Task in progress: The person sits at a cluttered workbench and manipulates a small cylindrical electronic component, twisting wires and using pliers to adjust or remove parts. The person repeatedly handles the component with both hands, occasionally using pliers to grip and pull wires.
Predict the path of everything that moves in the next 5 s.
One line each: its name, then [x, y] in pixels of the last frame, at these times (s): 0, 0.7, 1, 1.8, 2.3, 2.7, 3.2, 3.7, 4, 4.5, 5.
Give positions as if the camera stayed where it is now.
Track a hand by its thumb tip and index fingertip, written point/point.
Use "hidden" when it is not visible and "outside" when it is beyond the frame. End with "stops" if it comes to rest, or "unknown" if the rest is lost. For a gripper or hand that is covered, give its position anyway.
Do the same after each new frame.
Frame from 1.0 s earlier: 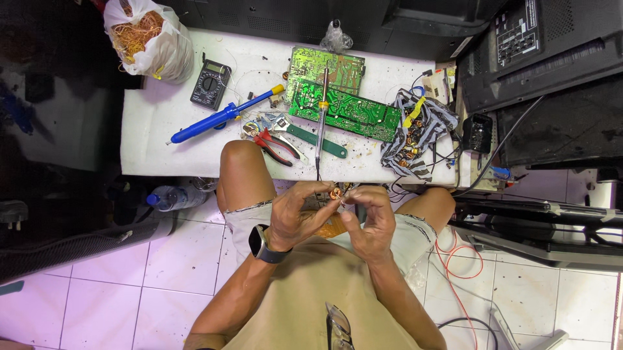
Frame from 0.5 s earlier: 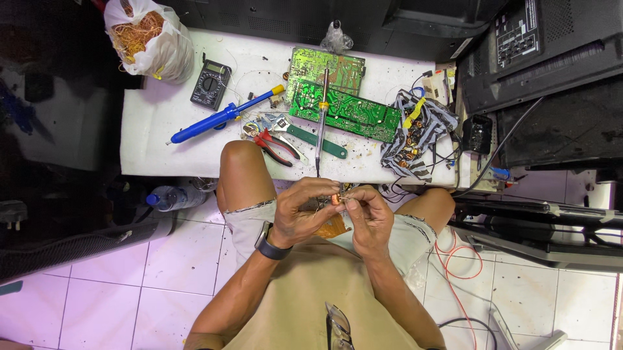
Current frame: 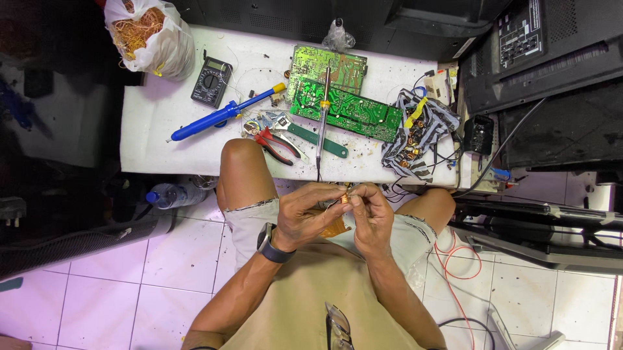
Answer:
small copper wire coil: [345, 198] [339, 202] [337, 202] [342, 198] [339, 202] [331, 201] [330, 196] [335, 195] stops
left hand: [346, 205]/[341, 195] [344, 211]/[343, 193] [337, 212]/[335, 195] [342, 205]/[344, 190] [340, 210]/[343, 200] [329, 205]/[333, 196] [330, 206]/[329, 190] [327, 193]/[336, 185] [329, 196]/[336, 186] [336, 203]/[335, 190] [340, 203]/[336, 186]
right hand: [355, 197]/[352, 196] [342, 208]/[350, 205] [341, 208]/[348, 198] [354, 195]/[350, 197] [345, 202]/[347, 202] [338, 207]/[340, 205] [341, 209]/[351, 213] [349, 203]/[358, 201] [345, 205]/[356, 207] [342, 202]/[351, 205] [354, 200]/[360, 198]

